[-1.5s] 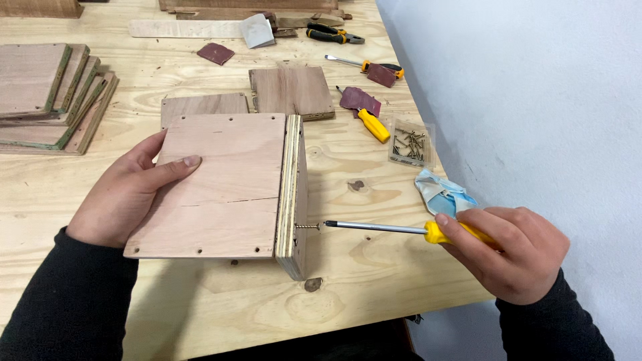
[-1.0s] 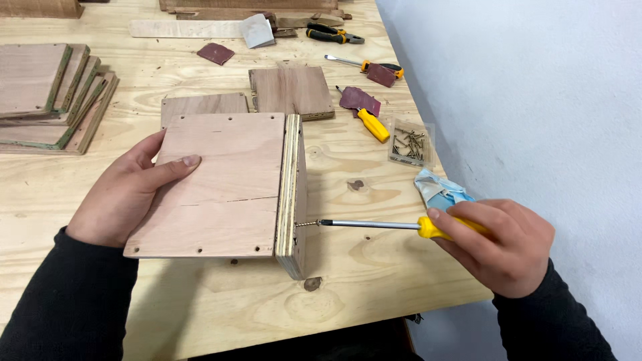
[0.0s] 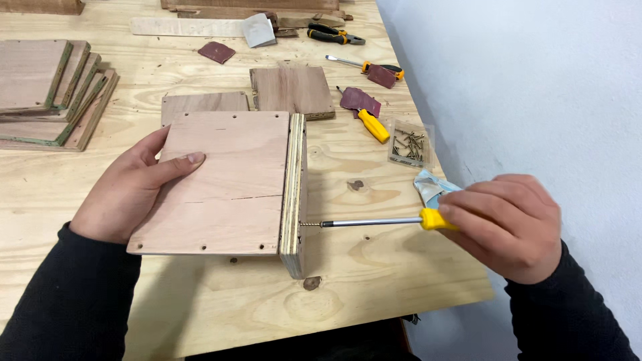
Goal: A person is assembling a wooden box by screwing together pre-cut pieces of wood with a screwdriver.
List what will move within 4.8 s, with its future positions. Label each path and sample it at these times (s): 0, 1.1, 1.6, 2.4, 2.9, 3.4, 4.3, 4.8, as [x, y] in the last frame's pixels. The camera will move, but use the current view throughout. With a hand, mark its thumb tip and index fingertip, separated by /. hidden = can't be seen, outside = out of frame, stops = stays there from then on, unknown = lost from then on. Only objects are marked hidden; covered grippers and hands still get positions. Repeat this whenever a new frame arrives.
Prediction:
long yellow-handled screwdriver: [413, 220] [413, 222] [408, 224] [402, 218] [401, 215] [395, 208] stops
brass wood screw: [311, 224] [310, 224] [305, 223] [303, 223] [308, 217] [302, 210] stops
left hand: [196, 156]/[173, 131] [196, 155]/[186, 131] [195, 156]/[173, 130] [191, 155]/[168, 130] [195, 153]/[189, 125] [192, 154]/[194, 124] stops
right hand: [437, 224]/[444, 211] [435, 229]/[442, 210] [430, 222]/[434, 215] [428, 228]/[422, 208] [428, 222]/[419, 211] [419, 224]/[411, 209] [421, 208]/[417, 181] [414, 199]/[413, 180]

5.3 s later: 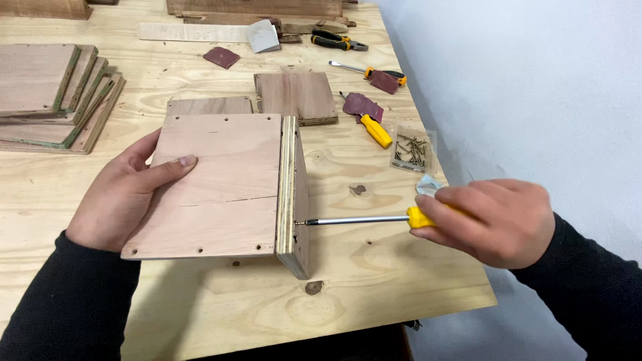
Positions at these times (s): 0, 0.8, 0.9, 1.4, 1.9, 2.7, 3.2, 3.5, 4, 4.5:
joined plywood box panels: [224, 188] [222, 184] [219, 182] [219, 182] [224, 184] [218, 182] [217, 179] [217, 181] [212, 179] [208, 178]
long yellow-handled screwdriver: [397, 219] [389, 210] [390, 204] [389, 204] [388, 214] [389, 209] [383, 210] [386, 207] [380, 192] [375, 205]
brass wood screw: [301, 223] [297, 217] [295, 214] [294, 215] [299, 222] [295, 215] [293, 215] [293, 215] [287, 209] [284, 211]
left hand: [190, 160]/[196, 128] [190, 156]/[194, 126] [187, 156]/[192, 127] [187, 153]/[193, 123] [195, 157]/[198, 125] [183, 153]/[189, 123] [184, 153]/[184, 120] [182, 154]/[186, 123] [178, 151]/[181, 124] [174, 151]/[175, 121]
right hand: [419, 221]/[425, 200] [415, 215]/[416, 208] [416, 210]/[414, 188] [413, 207]/[407, 191] [406, 211]/[416, 232] [413, 215]/[411, 193] [402, 215]/[408, 233] [407, 208]/[419, 179] [408, 200]/[403, 175] [393, 205]/[396, 212]

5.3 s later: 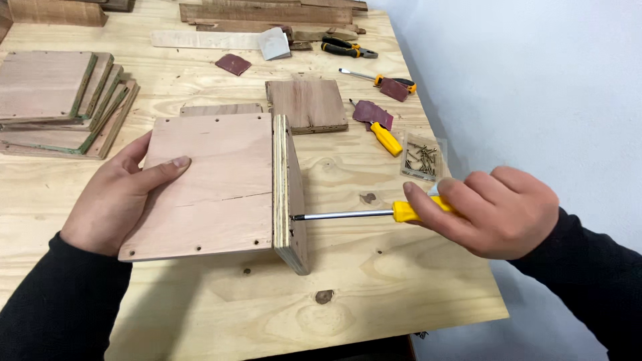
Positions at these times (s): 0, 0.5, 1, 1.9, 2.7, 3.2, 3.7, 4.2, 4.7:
joined plywood box panels: [218, 187] [222, 194] [228, 198] [220, 191] [221, 192] [225, 191] [229, 190] [220, 188] [223, 189]
long yellow-handled screwdriver: [383, 213] [383, 218] [384, 234] [403, 213] [388, 244] [385, 237] [388, 242] [387, 238] [366, 244]
brass wood screw: [292, 218] [294, 225] [298, 235] hidden hidden hidden hidden hidden hidden
left hand: [185, 163]/[190, 133] [191, 168]/[196, 135] [196, 172]/[198, 135] [190, 165]/[193, 131] [190, 165]/[193, 136] [194, 165]/[196, 133] [201, 163]/[203, 130] [190, 161]/[168, 129] [197, 159]/[178, 129]
right hand: [407, 211]/[412, 187] [417, 226]/[406, 208] [416, 237]/[408, 237] [435, 218]/[424, 217] [409, 252]/[420, 235] [412, 234]/[406, 221] [413, 251]/[401, 261] [401, 256]/[400, 248] [419, 158]/[423, 158]

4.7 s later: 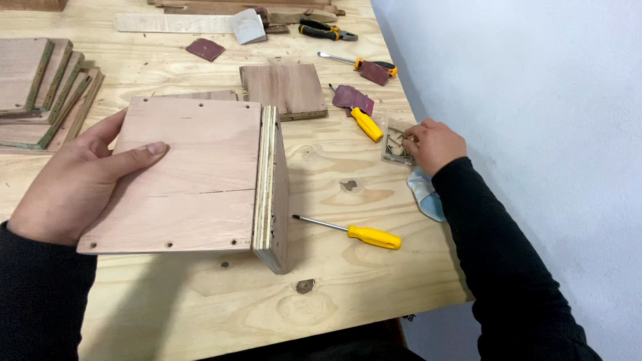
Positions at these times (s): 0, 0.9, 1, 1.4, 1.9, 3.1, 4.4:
joined plywood box panels: [194, 178] [195, 179] [194, 180] [194, 181] [200, 189] [196, 185] [202, 182]
long yellow-handled screwdriver: [349, 231] [349, 231] [349, 231] [349, 231] [349, 231] [349, 231] [390, 182]
left hand: [160, 146]/[140, 114] [161, 149]/[150, 115] [158, 149]/[148, 114] [161, 148]/[169, 114] [167, 156]/[173, 116] [160, 157]/[166, 121] [168, 151]/[163, 118]
right hand: [401, 140]/[406, 141] [303, 172]/[307, 168] [293, 176]/[298, 171] [291, 173]/[295, 170] [291, 189]/[297, 178] [309, 203]/[299, 188] [411, 188]/[417, 176]

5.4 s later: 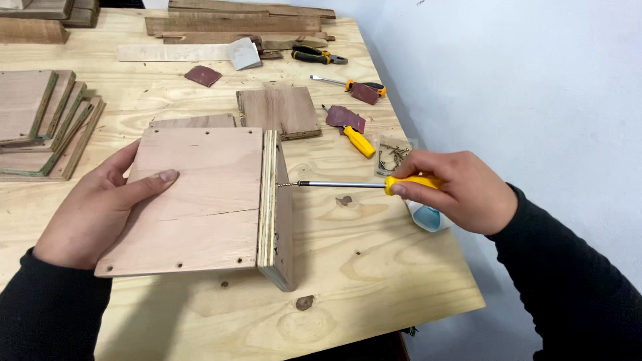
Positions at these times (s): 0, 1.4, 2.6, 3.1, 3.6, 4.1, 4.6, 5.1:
long yellow-handled screwdriver: [377, 185] [378, 184] [371, 183] [370, 184] [366, 175] [366, 176] [370, 196] [371, 198]
brass wood screw: [288, 185] [290, 189] [284, 186] [284, 186] [282, 185] [282, 184] [286, 195] [286, 200]
left hand: [170, 174]/[163, 141] [173, 177]/[178, 142] [172, 173]/[180, 142] [170, 173]/[168, 140] [167, 170]/[155, 140] [169, 170]/[174, 141] [175, 170]/[177, 136] [180, 171]/[182, 135]
right hand: [397, 187]/[398, 181] [387, 190]/[401, 173] [388, 194]/[388, 180] [382, 189]/[386, 204] [376, 186]/[383, 163] [372, 183]/[380, 156] [384, 208]/[383, 211] [385, 193]/[391, 201]

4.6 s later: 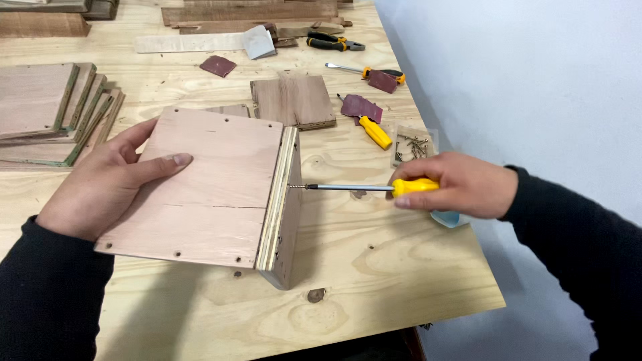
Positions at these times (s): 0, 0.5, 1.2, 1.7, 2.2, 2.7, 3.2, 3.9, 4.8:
joined plywood box panels: [210, 191] [210, 195] [206, 196] [204, 201] [199, 204] [190, 202] [185, 204] [183, 191] [181, 197]
long yellow-handled screwdriver: [383, 189] [384, 191] [379, 187] [383, 189] [376, 212] [376, 198] [374, 189] [372, 188] [366, 205]
brass wood screw: [297, 187] [297, 191] [293, 189] [292, 195] [289, 207] [291, 205] [284, 200] [283, 193] [281, 200]
left hand: [185, 160]/[188, 126] [190, 161]/[193, 125] [188, 165]/[176, 132] [185, 166]/[181, 131] [177, 167]/[176, 129] [175, 165]/[180, 125] [170, 167]/[176, 130] [165, 157]/[174, 120] [163, 159]/[177, 119]
right hand: [398, 201]/[397, 204] [399, 185]/[405, 193] [388, 191]/[400, 183] [392, 196]/[404, 165] [394, 221]/[396, 225] [391, 191]/[396, 201] [378, 196]/[405, 167] [378, 192]/[392, 165] [374, 209]/[392, 177]

